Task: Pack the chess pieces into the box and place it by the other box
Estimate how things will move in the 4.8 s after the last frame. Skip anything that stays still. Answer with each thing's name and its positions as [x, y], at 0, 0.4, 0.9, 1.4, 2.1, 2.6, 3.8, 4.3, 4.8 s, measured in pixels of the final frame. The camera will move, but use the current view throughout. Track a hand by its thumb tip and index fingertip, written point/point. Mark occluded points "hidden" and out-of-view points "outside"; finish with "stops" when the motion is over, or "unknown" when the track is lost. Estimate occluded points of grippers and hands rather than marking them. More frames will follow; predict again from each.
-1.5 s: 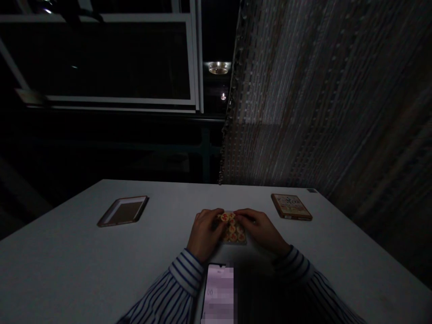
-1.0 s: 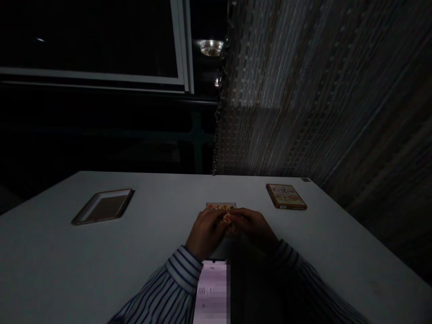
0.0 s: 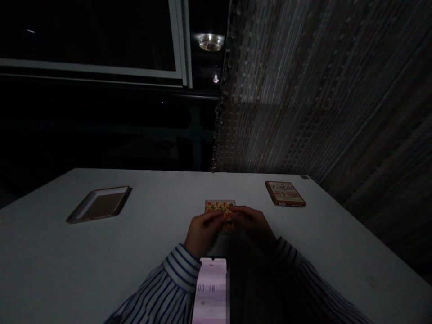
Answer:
round wooden chess piece: [227, 217] [228, 215] [226, 219] [225, 217] [233, 197] [229, 194] [231, 202] stops
left hand: [226, 218]/[227, 213] [228, 219]/[229, 214] [224, 217]/[224, 215] [223, 216]/[224, 213] [202, 207]/[205, 207] stops
right hand: [231, 215]/[228, 211] [230, 216]/[227, 214] [227, 224]/[222, 215] [228, 222]/[223, 213] [235, 201]/[233, 193] [231, 197]/[228, 192] [232, 204]/[230, 201] stops

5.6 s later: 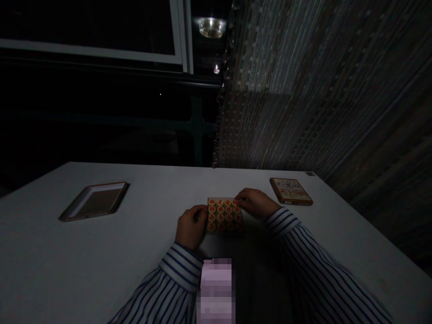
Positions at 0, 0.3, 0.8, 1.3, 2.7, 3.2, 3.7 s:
clear box of chess pieces: [225, 215] [225, 215] [225, 215] [225, 216] [222, 213] [223, 206] [223, 206]
left hand: [205, 209]/[207, 208] [206, 209]/[207, 209] [210, 215]/[206, 206] [208, 236]/[208, 212] [205, 230]/[206, 211] [202, 232]/[197, 213] [156, 254]/[158, 243]
right hand: [238, 203]/[235, 201] [238, 203]/[235, 201] [246, 210]/[243, 196] [245, 235]/[242, 210] [240, 233]/[238, 212] [249, 229]/[248, 210] [249, 215]/[244, 207]

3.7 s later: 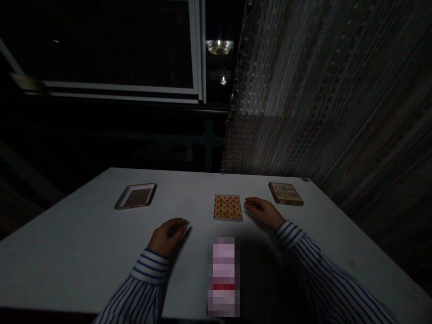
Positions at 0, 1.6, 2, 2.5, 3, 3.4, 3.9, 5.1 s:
printed chess box lid: [136, 196] [136, 196] [136, 195] [136, 195] [135, 190] [132, 184] [130, 181] [177, 180]
right hand: [246, 205]/[243, 201] [154, 184]/[155, 182] [149, 181]/[150, 180] [149, 181]/[148, 186] [151, 177]/[147, 180] [150, 172]/[147, 173] [152, 171]/[150, 170] [199, 176]/[197, 174]

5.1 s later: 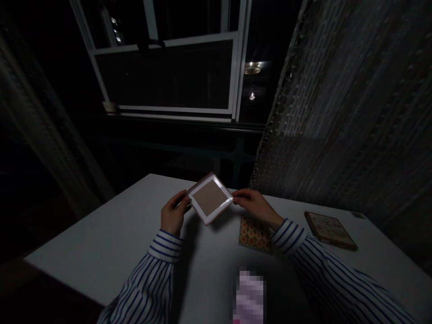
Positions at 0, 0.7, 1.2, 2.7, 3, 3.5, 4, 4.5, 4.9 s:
printed chess box lid: [210, 198] [231, 203] [242, 208] [254, 208] [260, 204] [266, 204] [265, 207] [261, 210] [262, 216]
left hand: [190, 197]/[186, 192] [212, 196]/[208, 193] [223, 195]/[220, 193] [238, 200]/[235, 195] [251, 212]/[251, 201] [256, 206]/[258, 195] [252, 202]/[252, 195] [250, 201]/[250, 194] [255, 205]/[256, 196]
right hand: [234, 199]/[231, 196] [255, 210]/[251, 205] [264, 221]/[259, 208] [273, 221]/[268, 212] [276, 218]/[273, 209] [281, 215]/[278, 207] [280, 217]/[276, 207] [275, 213]/[271, 199] [278, 214]/[271, 201]

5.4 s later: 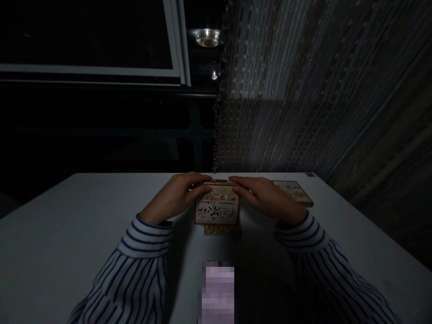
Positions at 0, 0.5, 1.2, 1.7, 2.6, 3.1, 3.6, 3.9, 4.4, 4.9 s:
printed chess box lid: [217, 203] [217, 204] [219, 195] stops
left hand: [211, 187]/[214, 179] [210, 185]/[215, 179] [209, 185]/[210, 175] [213, 187]/[215, 178] [209, 183]/[213, 178] [206, 181]/[209, 177] [206, 180]/[208, 178] [205, 182]/[209, 180] [206, 179]/[207, 174] [210, 180]/[212, 167]
right hand: [237, 189]/[228, 178] [234, 185]/[227, 175] [234, 185]/[229, 173] [231, 186]/[226, 173] [231, 184]/[229, 169] [232, 184]/[228, 171] [233, 187]/[227, 177] [233, 186]/[226, 178] [234, 185]/[226, 177] [230, 189]/[221, 179]

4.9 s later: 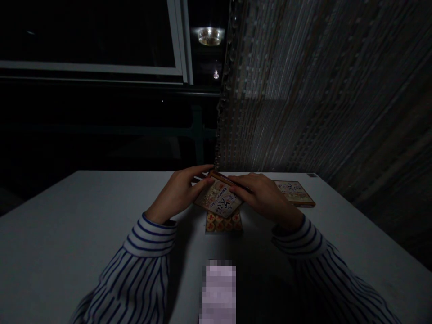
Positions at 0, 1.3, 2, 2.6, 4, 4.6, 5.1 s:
left hand: [213, 179]/[215, 166] [205, 176]/[206, 167] [200, 172]/[200, 165] [204, 176]/[203, 174] [222, 186]/[224, 169] [219, 184]/[223, 169] [208, 175]/[209, 161]
right hand: [233, 189]/[223, 178] [239, 182]/[234, 170] [241, 179]/[234, 173] [239, 179]/[235, 172] [237, 184]/[229, 175] [237, 183]/[230, 175] [245, 175]/[242, 164]

